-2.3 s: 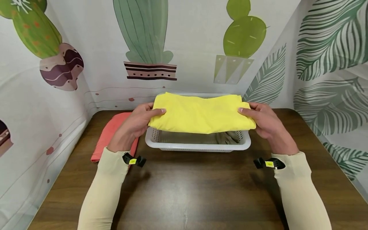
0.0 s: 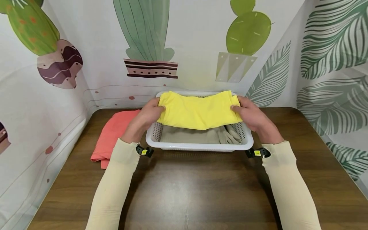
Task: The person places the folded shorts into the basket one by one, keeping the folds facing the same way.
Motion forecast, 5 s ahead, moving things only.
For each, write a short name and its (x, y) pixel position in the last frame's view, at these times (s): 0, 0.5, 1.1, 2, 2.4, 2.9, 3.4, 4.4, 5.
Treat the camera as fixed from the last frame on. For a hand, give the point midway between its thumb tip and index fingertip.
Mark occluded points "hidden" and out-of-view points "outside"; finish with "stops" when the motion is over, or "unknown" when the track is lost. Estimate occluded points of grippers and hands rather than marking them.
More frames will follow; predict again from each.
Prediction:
folded yellow shorts: (200, 111) (199, 112) (199, 116) (199, 118) stops
left hand: (168, 105) (168, 105) (169, 108) (175, 113) (178, 110) (175, 108) (173, 107) (174, 108) (171, 107)
right hand: (230, 104) (229, 105) (225, 107) (222, 109) (222, 109) (223, 108) (224, 106) (228, 104) (231, 103)

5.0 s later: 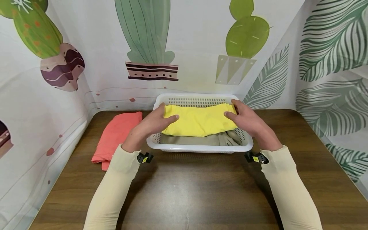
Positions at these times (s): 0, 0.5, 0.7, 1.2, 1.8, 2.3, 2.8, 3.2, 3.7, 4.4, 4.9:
left hand: (172, 109) (171, 109) (172, 110) (171, 112) (168, 116) (166, 118) (163, 123) (159, 128) (146, 127) (134, 127) (131, 131)
right hand: (231, 105) (232, 108) (231, 108) (232, 111) (236, 113) (239, 119) (242, 124) (247, 128) (251, 132) (249, 134) (247, 134)

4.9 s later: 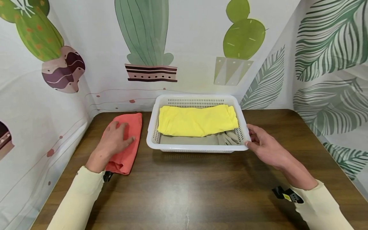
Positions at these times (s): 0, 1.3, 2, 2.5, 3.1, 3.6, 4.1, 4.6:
folded coral-red shorts: (122, 142) (124, 146) (123, 154) (122, 161) (121, 165) (122, 169) (125, 173) (133, 176)
left hand: (131, 132) (130, 134) (131, 144) (131, 150) (131, 158) (130, 165) (132, 171) (138, 178)

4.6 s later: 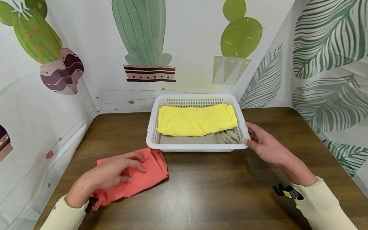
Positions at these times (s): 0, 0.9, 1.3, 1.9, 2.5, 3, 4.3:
folded coral-red shorts: (133, 176) (144, 180) (150, 180) (165, 180) (176, 180) (184, 181) (197, 181)
left hand: (138, 178) (150, 184) (156, 185) (170, 186) (183, 188) (191, 188) (204, 187)

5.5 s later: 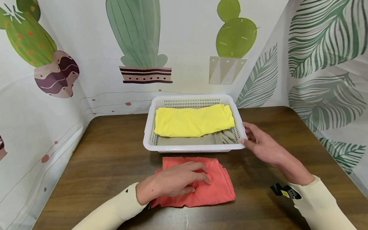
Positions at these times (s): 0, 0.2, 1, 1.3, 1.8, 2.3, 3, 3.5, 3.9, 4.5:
left hand: (203, 188) (203, 187) (195, 186) (189, 181) (177, 177) (171, 168) (165, 173) (167, 176) (169, 175) (172, 178)
right hand: (242, 132) (242, 133) (239, 142) (237, 146) (235, 150) (235, 159) (235, 167) (232, 170) (228, 170) (222, 170)

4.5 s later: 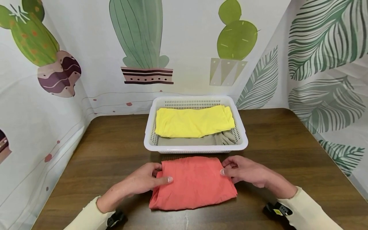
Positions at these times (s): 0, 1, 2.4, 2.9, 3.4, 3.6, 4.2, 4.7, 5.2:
folded coral-red shorts: (193, 183) (192, 185) (192, 186) (192, 187) (192, 187) (193, 187) (193, 183) (194, 179) (195, 173)
left hand: (172, 178) (171, 180) (170, 182) (169, 181) (168, 183) (168, 182) (168, 179) (170, 172) (170, 166)
right hand: (223, 170) (218, 173) (219, 174) (219, 174) (220, 174) (220, 173) (221, 168) (224, 164) (226, 158)

